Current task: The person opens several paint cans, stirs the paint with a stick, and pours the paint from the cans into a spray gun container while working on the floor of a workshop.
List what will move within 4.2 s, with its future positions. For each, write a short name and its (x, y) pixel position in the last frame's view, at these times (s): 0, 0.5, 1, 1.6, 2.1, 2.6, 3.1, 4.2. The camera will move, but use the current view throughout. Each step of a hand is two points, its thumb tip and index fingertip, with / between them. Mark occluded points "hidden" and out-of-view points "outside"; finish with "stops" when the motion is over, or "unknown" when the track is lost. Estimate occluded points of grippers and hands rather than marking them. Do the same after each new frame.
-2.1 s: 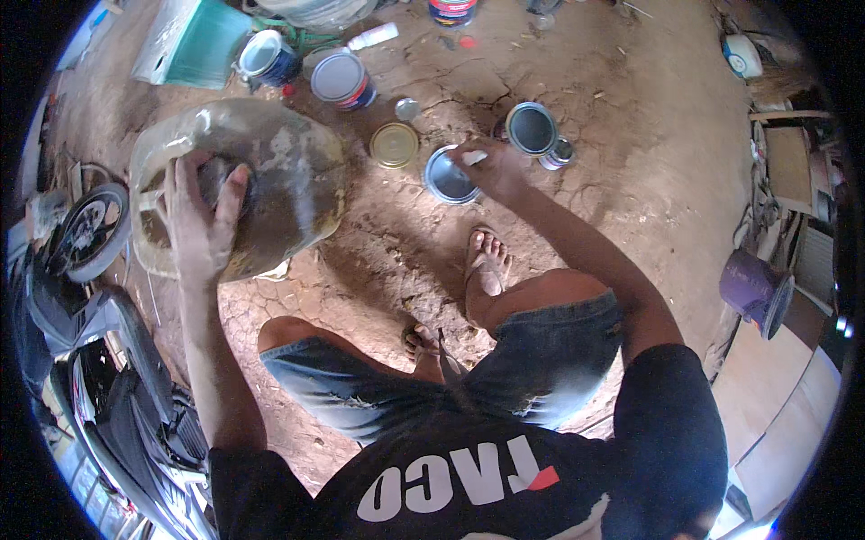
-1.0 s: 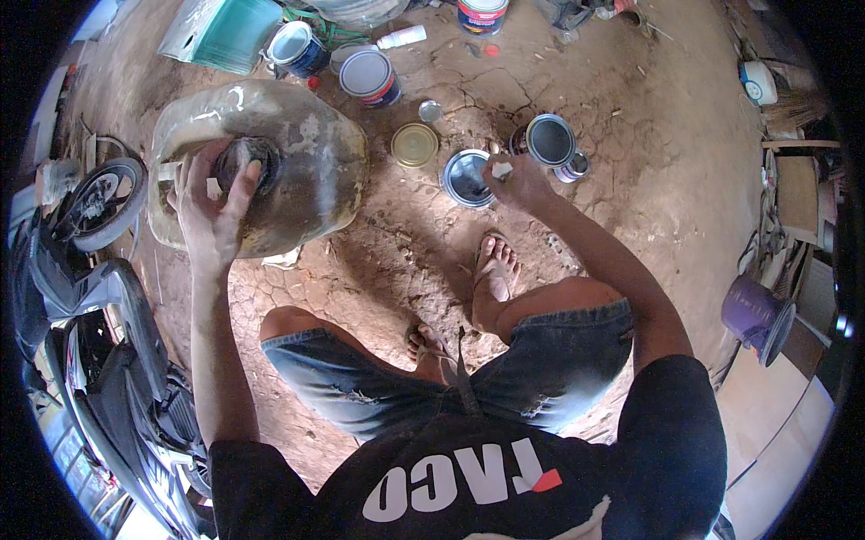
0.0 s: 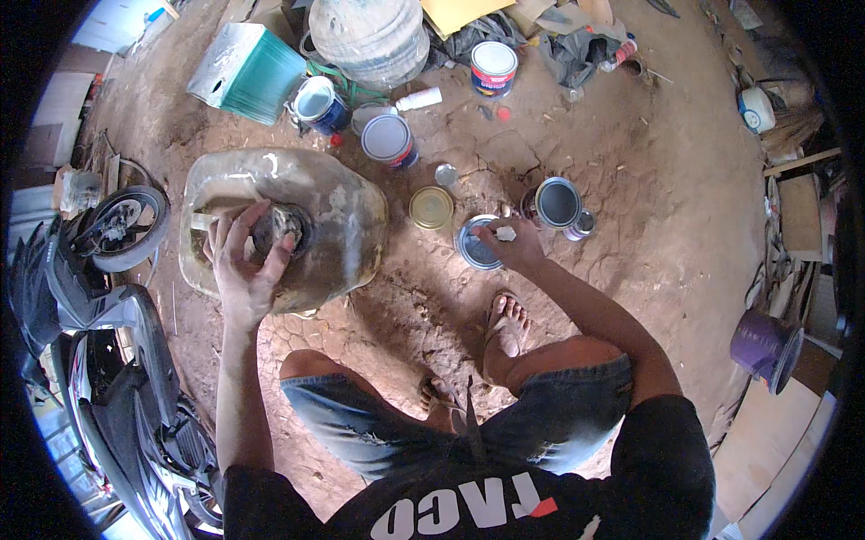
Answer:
white-handled stirring stick: (496, 235) (502, 243) (520, 229) (517, 229) (521, 233) (520, 240) (506, 236) (502, 240)
left hand: (288, 241)/(262, 207) (256, 225)/(252, 207) (280, 223)/(266, 208) (281, 218)/(268, 202) (280, 218)/(267, 203) (262, 220)/(254, 207) (254, 218)/(248, 207) (253, 217)/(248, 208)
right hand: (477, 228)/(490, 232) (483, 237)/(494, 241) (508, 233)/(513, 229) (509, 229)/(512, 226) (513, 227)/(512, 227) (507, 240)/(508, 236) (492, 234)/(495, 228) (488, 242)/(492, 235)

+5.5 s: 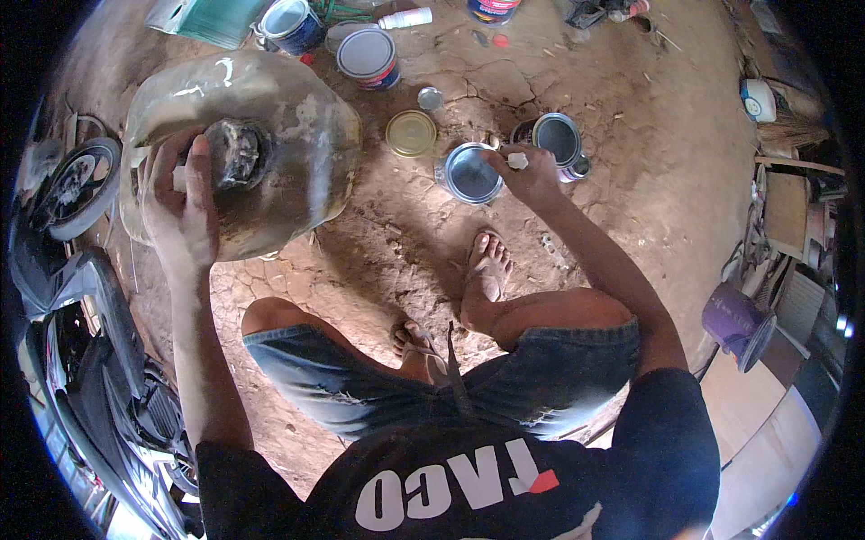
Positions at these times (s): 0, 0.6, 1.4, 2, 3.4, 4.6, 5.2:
white-handled stirring stick: (508, 161) (500, 176) (498, 166) (493, 168) (501, 180) (505, 168) (498, 160)
right hand: (483, 157)/(497, 159) (479, 175)/(487, 176) (486, 174)/(492, 166) (479, 175)/(485, 169) (491, 191)/(485, 175) (491, 167)/(495, 163) (484, 163)/(491, 161)

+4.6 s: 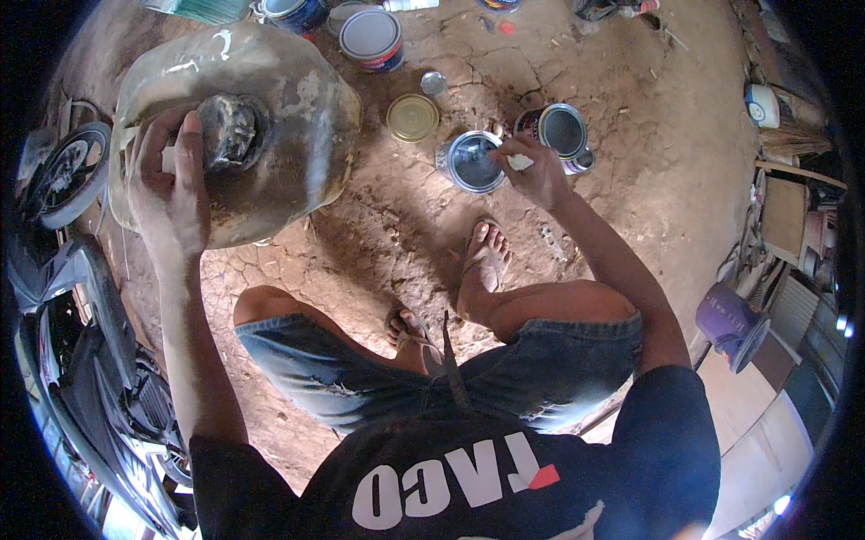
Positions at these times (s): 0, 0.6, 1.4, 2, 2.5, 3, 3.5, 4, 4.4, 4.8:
open paint can with silver rim: (472, 161) (472, 161) (472, 161) (472, 161) (472, 161) (476, 163) (477, 161) (474, 161) (450, 228) (325, 497)
open can of gray paint: (557, 130) (557, 130) (557, 130) (557, 130) (557, 130) (557, 130) (557, 130) (558, 129) (549, 133) (572, 324)
white-handled stirring stick: (510, 157) (502, 149) (621, 134) (579, 130) (588, 123) (581, 129) (584, 127) (596, 132) (595, 122) (642, 226)
left hand: (189, 121)/(186, 110) (189, 118)/(186, 110) (187, 122)/(180, 105) (143, 218)/(107, 175) (488, 197)/(491, 125) (479, 188)/(482, 125) (479, 185)/(481, 125) (484, 187)/(478, 125) (473, 255)/(421, 195) outside/(271, 527)
right hand: (495, 155)/(499, 151) (488, 151)/(495, 149) (637, 120)/(632, 126) (567, 120)/(570, 116) (578, 114)/(580, 122) (574, 123)/(575, 128) (574, 120)/(577, 127) (523, 141)/(583, 118) (530, 148)/(570, 108) (551, 317)/(596, 212)

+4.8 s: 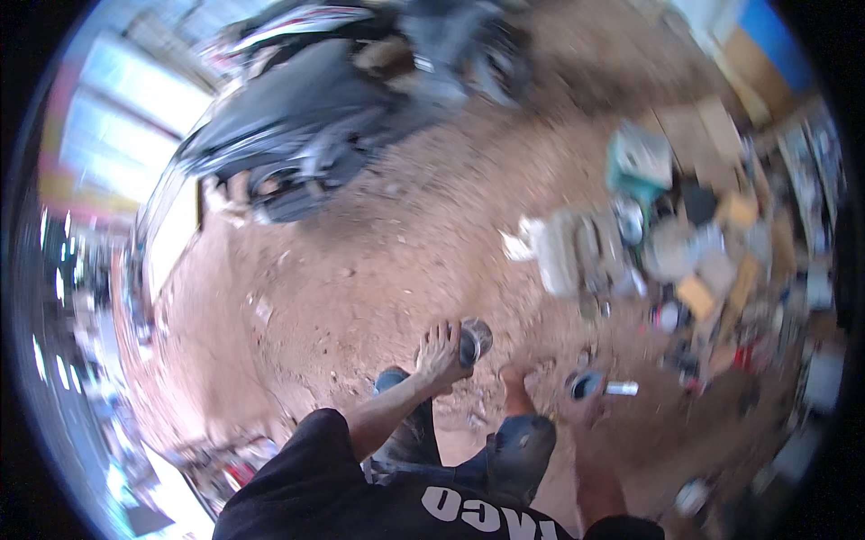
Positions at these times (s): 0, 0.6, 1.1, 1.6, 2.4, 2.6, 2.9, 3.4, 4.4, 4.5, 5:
open paint can with silver rim: (468, 343) (255, 410) (243, 427) (217, 407) (161, 372) (158, 365) (152, 367) (139, 359) (119, 330) (118, 325) (124, 308)
open can of gray paint: (585, 383) (400, 316) (224, 274) (171, 285) (147, 283) (139, 287) (134, 291) (137, 293) (113, 285) (113, 287) (122, 300)
white-handled stirring stick: (610, 389) (341, 320) (182, 272) (143, 282) (126, 282) (121, 285) (117, 292) (122, 293) (103, 285) (104, 287) (113, 299)
left hand: (467, 369)/(457, 323) (264, 414)/(243, 408) (241, 421)/(240, 442) (213, 396)/(220, 418) (159, 367)/(162, 384) (156, 361)/(159, 375) (150, 362)/(153, 376) (138, 355)/(139, 368) (119, 327)/(119, 335) (118, 323)/(117, 330) (124, 306)/(123, 310)
right hand: (573, 385)/(606, 377) (404, 330)/(405, 275) (233, 288)/(221, 254) (177, 290)/(166, 268) (149, 290)/(146, 273) (142, 290)/(136, 275) (136, 295)/(131, 280) (138, 298)/(136, 285) (115, 287)/(111, 279) (115, 289)/(112, 282) (125, 301)/(120, 299)

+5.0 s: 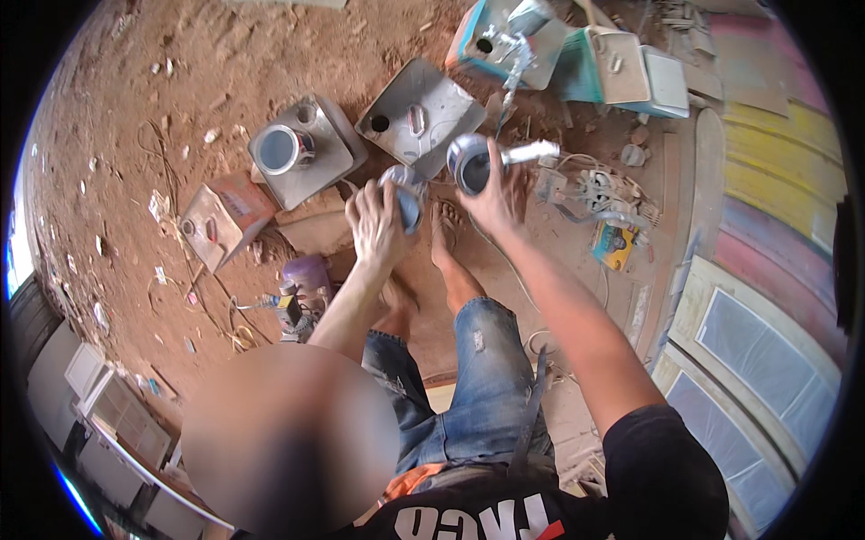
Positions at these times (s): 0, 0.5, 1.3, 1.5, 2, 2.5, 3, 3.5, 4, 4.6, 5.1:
open paint can with silver rim: (401, 200) (416, 153) (328, 196) (292, 200) (294, 192) (297, 192) (294, 191) (290, 190) (287, 184) (290, 166) (274, 185)
open can of gray paint: (473, 165) (454, 121) (388, 160) (332, 168) (327, 161) (295, 165) stops
white-handled stirring stick: (518, 155) (477, 85) (363, 118) (293, 137) (278, 144) (227, 148) stops
open paint can with blue, red and white label: (285, 148) (285, 148) (285, 148) (285, 148) (285, 148) (285, 148) (297, 149) (291, 147) (266, 122) (211, 225) (205, 238)
left hand: (414, 225)/(387, 178) (426, 175)/(415, 122) (349, 213)/(299, 180) (310, 212)/(266, 186) (310, 204)/(265, 178) (312, 204)/(270, 180) (309, 204)/(266, 178) (305, 204)/(261, 179) (304, 197)/(260, 174) (283, 170)/(254, 160) (414, 365)/(408, 354)
right hand: (461, 191)/(494, 138) (443, 147)/(459, 91) (396, 193)/(387, 128) (344, 194)/(325, 138) (330, 191)/(316, 129) (299, 172)/(259, 142) (312, 163)/(270, 145) (304, 159)/(267, 138) (276, 135)/(246, 102) (224, 239)/(191, 227) (301, 170)/(317, 162)

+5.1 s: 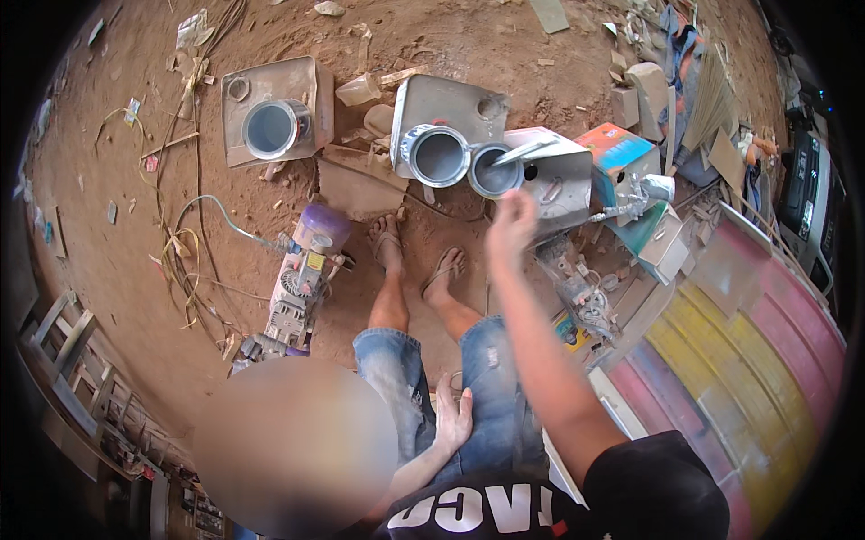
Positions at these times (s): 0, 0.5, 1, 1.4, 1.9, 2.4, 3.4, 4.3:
white-handled stirring stick: (523, 151) (528, 158) (531, 157) (523, 157) (526, 129) (511, 133) (504, 145) (525, 143)
left hand: (470, 395)/(449, 378) (472, 211)/(459, 190) (484, 184)/(457, 160) (459, 197)/(431, 173) (398, 149)/(391, 140) stops
right hand: (504, 185)/(512, 186) (519, 148)/(508, 140) (531, 147)/(512, 136) (500, 149)/(508, 144) (507, 126)/(513, 133) (493, 128)/(505, 135) (487, 147)/(497, 146) (502, 142)/(509, 142)

